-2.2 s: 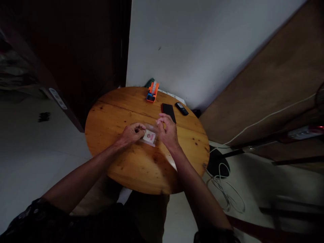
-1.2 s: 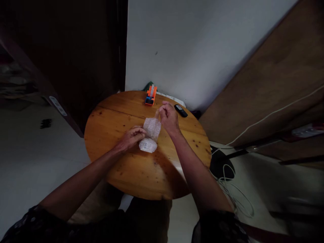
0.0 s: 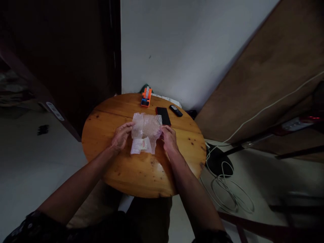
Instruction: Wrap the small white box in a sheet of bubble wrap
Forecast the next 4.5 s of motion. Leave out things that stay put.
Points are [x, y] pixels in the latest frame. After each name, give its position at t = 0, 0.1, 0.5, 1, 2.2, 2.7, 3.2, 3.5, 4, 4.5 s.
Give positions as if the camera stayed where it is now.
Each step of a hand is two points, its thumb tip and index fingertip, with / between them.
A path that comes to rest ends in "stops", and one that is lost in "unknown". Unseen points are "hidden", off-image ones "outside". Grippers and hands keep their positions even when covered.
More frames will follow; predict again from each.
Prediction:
small white box with red print: [142, 144] [142, 144] [142, 144] [142, 144] [142, 144] [143, 141] [176, 136] [176, 140] stops
sheet of bubble wrap: [146, 133] [146, 133] [147, 134] [146, 133] [146, 133] [144, 140] stops
left hand: [134, 128]/[135, 124] [135, 128]/[135, 124] [139, 136]/[137, 130] [128, 130]/[127, 127] [139, 143]/[142, 127] [136, 152]/[139, 134] [141, 156]/[139, 135] [141, 157]/[142, 137] [139, 148]/[138, 130] [137, 149]/[135, 129]
right hand: [160, 127]/[160, 131] [160, 127]/[160, 131] [160, 126]/[159, 131] [163, 129]/[160, 130] [156, 134]/[154, 139] [147, 146]/[148, 138] [173, 141]/[176, 131] [170, 140]/[170, 131] [149, 136]/[150, 129] [150, 135]/[153, 129]

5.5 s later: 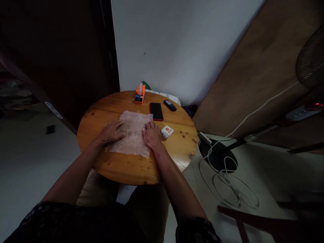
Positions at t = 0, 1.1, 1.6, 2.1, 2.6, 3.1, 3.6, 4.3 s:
small white box with red print: [167, 132] [165, 132] [120, 122] [108, 121] [134, 132] [139, 125] [131, 131] [131, 132]
right hand: [144, 128]/[146, 124] [163, 134]/[168, 126] [120, 128]/[122, 116] [106, 122]/[111, 124] [134, 138]/[136, 130] [137, 123]/[140, 124] [134, 137]/[133, 125] [133, 138]/[133, 128]

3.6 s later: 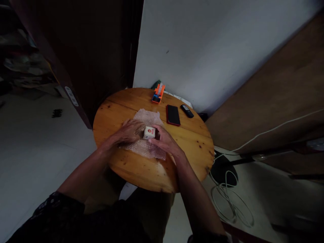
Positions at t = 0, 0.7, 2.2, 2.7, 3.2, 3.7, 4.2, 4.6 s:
sheet of bubble wrap: [146, 135] [146, 136] [150, 128] [149, 129] [149, 128] [148, 125] stops
left hand: [139, 136]/[146, 126] [138, 133]/[144, 123] [147, 129]/[142, 130] [146, 130]/[143, 131] [146, 129]/[147, 126] [148, 129]/[148, 127] [134, 130]/[136, 124] [132, 128]/[127, 125]
right hand: [150, 140]/[150, 127] [149, 140]/[150, 130] [155, 130]/[157, 133] [154, 131]/[157, 134] [156, 131]/[158, 132] [149, 135]/[146, 133] [144, 137]/[142, 132] [143, 137]/[142, 133]

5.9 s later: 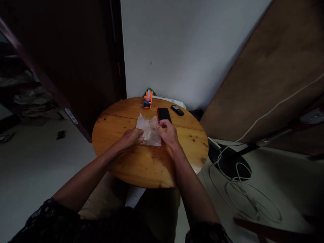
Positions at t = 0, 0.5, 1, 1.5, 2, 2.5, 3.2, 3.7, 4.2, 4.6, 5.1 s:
small white box with red print: [146, 136] [146, 136] [144, 137] [142, 138] [142, 131] [145, 137] [145, 137] [144, 138] [143, 136] [141, 138] [141, 141]
sheet of bubble wrap: [149, 130] [148, 130] [143, 124] [143, 129] [143, 125] [145, 131] [146, 132] [145, 128] [143, 128] [142, 138] [141, 140]
left hand: [142, 138]/[140, 141] [145, 139]/[143, 139] [146, 139]/[146, 137] [144, 133]/[145, 129] [143, 135]/[143, 127] [143, 137]/[144, 120] [142, 138]/[148, 128] [141, 137]/[147, 134] [140, 136]/[143, 133] [140, 136]/[142, 128] [139, 143]/[143, 134]
right hand: [157, 127]/[157, 124] [154, 134]/[159, 128] [146, 131]/[146, 125] [145, 138]/[145, 123] [143, 140]/[140, 124] [152, 130]/[153, 122] [146, 123]/[147, 122] [146, 119]/[149, 120] [142, 120]/[146, 119] [143, 139]/[143, 141] [144, 145]/[141, 147]

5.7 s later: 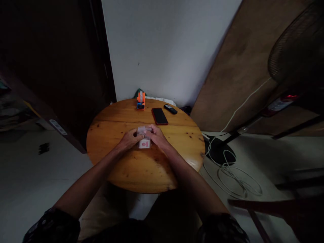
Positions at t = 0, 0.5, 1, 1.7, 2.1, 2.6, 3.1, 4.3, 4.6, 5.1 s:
left hand: [143, 135]/[143, 134] [142, 134]/[141, 130] [142, 135]/[139, 125] [143, 134]/[141, 126] [143, 133]/[142, 129] [143, 133]/[142, 129] [144, 135]/[140, 125] [136, 130]/[134, 124] [140, 134]/[140, 133] [143, 137]/[143, 136]
right hand: [144, 131]/[145, 130] [144, 134]/[146, 124] [145, 133]/[148, 123] [145, 131]/[144, 126] [145, 136]/[143, 136] [145, 138]/[141, 139] [146, 138]/[145, 139] [160, 125]/[158, 127] [154, 128]/[153, 130] [143, 122]/[146, 125]

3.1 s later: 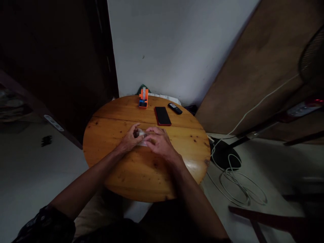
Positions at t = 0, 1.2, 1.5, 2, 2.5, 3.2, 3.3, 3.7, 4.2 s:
left hand: [144, 136]/[141, 124] [136, 130]/[134, 123] [140, 135]/[140, 134] [142, 138]/[143, 137] [143, 139]/[144, 137] [143, 141]/[145, 140] stops
right hand: [146, 139]/[145, 140] [162, 126]/[160, 128] [155, 129]/[154, 131] [143, 121]/[147, 125] [146, 136]/[145, 139] [150, 140]/[145, 140] [151, 140]/[145, 137] [149, 142]/[143, 140] [147, 140]/[144, 137]

